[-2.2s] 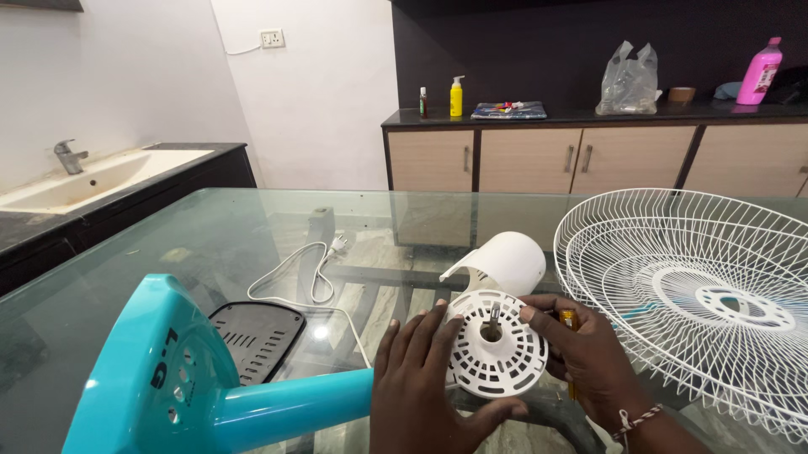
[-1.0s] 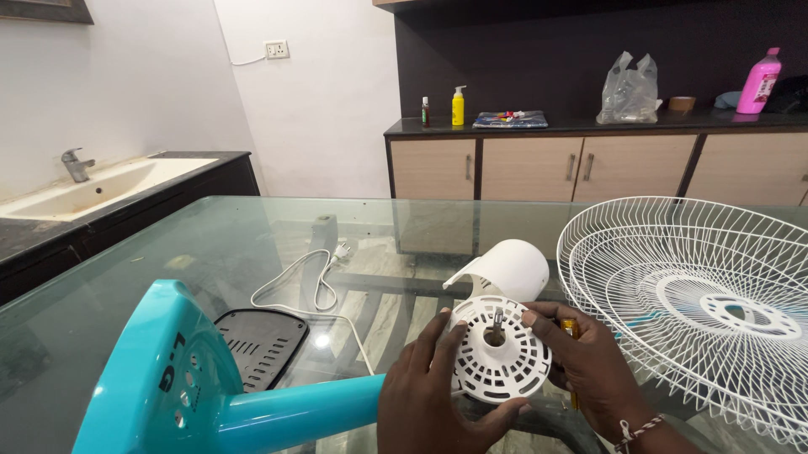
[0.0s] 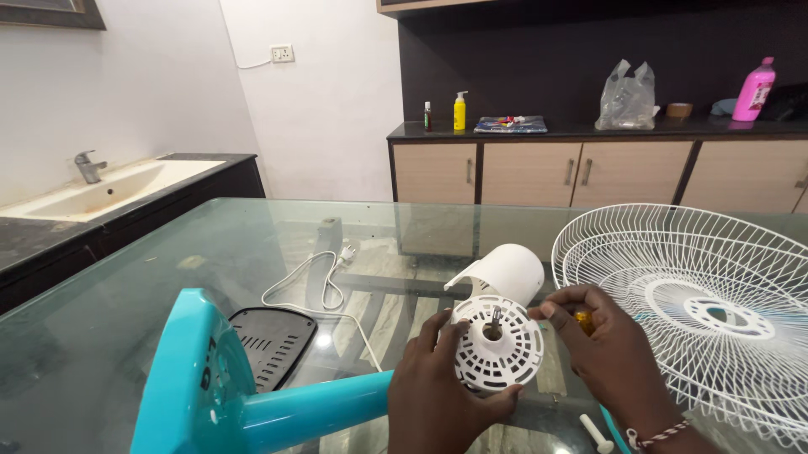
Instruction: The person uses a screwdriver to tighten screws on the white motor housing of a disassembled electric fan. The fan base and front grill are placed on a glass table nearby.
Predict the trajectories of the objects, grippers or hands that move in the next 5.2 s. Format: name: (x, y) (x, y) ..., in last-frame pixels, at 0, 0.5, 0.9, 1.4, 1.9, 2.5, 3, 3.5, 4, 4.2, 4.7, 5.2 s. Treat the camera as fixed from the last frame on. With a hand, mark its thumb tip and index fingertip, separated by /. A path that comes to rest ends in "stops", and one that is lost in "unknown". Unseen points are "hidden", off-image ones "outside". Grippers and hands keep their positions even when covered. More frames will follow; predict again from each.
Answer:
yellow screwdriver: (583, 323) (577, 330) (574, 326) (570, 329) (582, 323) (533, 364) (539, 350) (547, 349) (543, 350) (545, 352) (545, 352) hidden
right hand: (549, 309)/(553, 315) (541, 318)/(546, 323) (540, 314)/(544, 321) (536, 320)/(544, 322) (543, 315)/(544, 311) (504, 368)/(504, 356) (508, 367)/(517, 360) (510, 364)/(512, 357) (508, 365)/(507, 352) (515, 372)/(518, 361) (512, 372)/(514, 352) (515, 373)/(512, 358)

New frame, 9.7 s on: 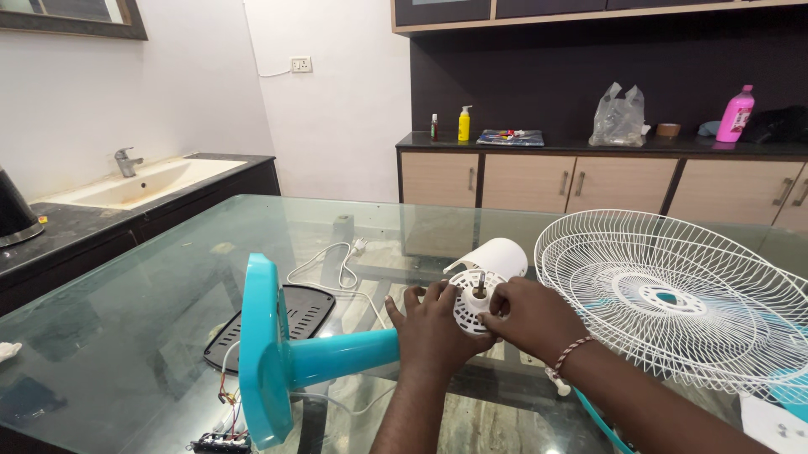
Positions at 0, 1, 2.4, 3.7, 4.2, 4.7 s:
yellow screwdriver: hidden (535, 299) (483, 281) (479, 288) (475, 290) (470, 281)
right hand: (485, 319)/(501, 316) (522, 278)/(512, 267) (474, 277)/(463, 253) (471, 282)/(466, 261) (471, 290)/(452, 264) (457, 291)/(455, 267)

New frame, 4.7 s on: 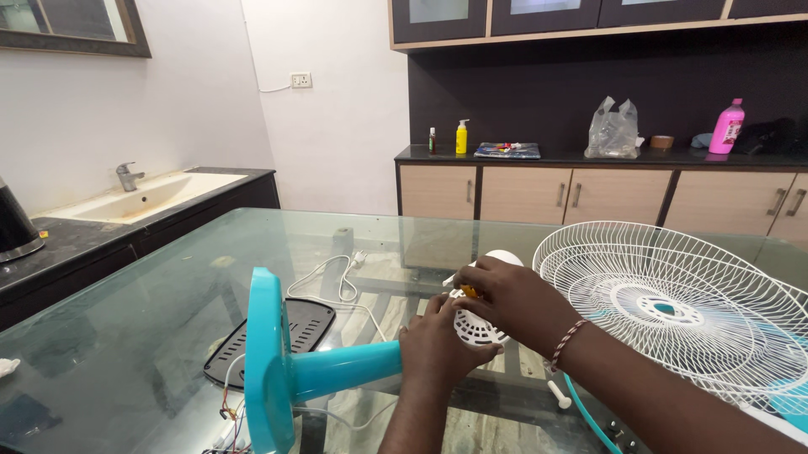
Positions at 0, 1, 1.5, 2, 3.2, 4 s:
yellow screwdriver: (471, 294) (486, 299) (480, 304) (484, 298) (482, 293) (492, 295)
right hand: (458, 304)/(456, 280) (479, 291)/(474, 277) (478, 304)/(454, 281) (475, 302)/(459, 278) (472, 297)/(473, 275) (474, 292)/(492, 280)

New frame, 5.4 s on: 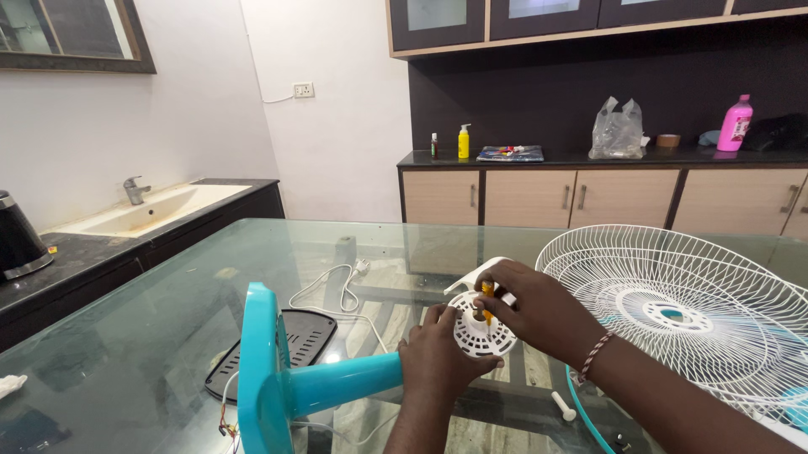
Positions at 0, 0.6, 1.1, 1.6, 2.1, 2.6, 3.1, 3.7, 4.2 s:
yellow screwdriver: (487, 304) (487, 303) (500, 300) (490, 303) (493, 306) (493, 303) (496, 304) (544, 387) (528, 389)
right hand: (476, 301)/(482, 290) (476, 302)/(483, 285) (490, 301)/(490, 275) (473, 291)/(498, 299) (482, 301)/(494, 296) (476, 294)/(498, 298) (469, 293)/(510, 299) (568, 366)/(557, 377) (542, 364)/(536, 380)

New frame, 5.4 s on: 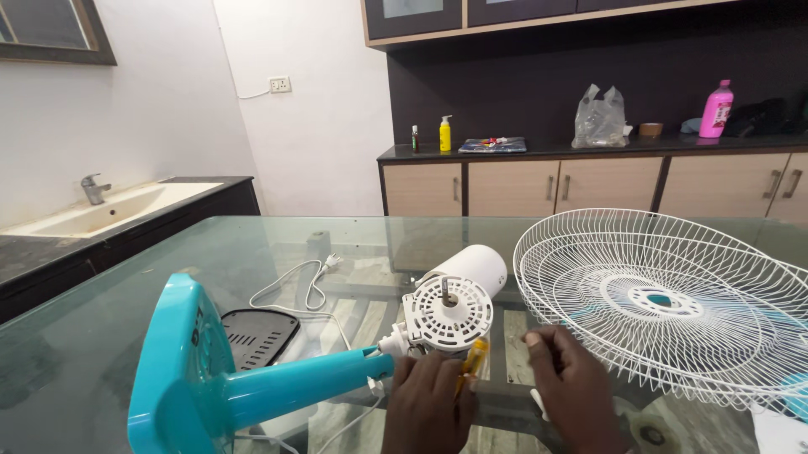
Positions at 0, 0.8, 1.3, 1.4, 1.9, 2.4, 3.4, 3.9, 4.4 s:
teal fan body with white motor housing: (313, 381) (313, 381) (316, 368) (319, 363) (390, 346) (390, 346) (374, 351) (375, 355) (324, 366)
yellow screwdriver: (471, 367) (458, 359) (396, 257) (404, 252) (419, 272) stops
left hand: (469, 385)/(461, 371) (458, 375)/(449, 367) (413, 259)/(406, 272) (423, 252)/(417, 263) (435, 285)/(428, 276) stops
right hand: (530, 339)/(529, 345) (505, 387)/(492, 368) (520, 333)/(514, 330) (510, 312)/(505, 315) (488, 298)/(486, 299) (489, 288)/(489, 286) (463, 299)/(463, 300) (456, 301)/(456, 300) (451, 301)/(458, 295)

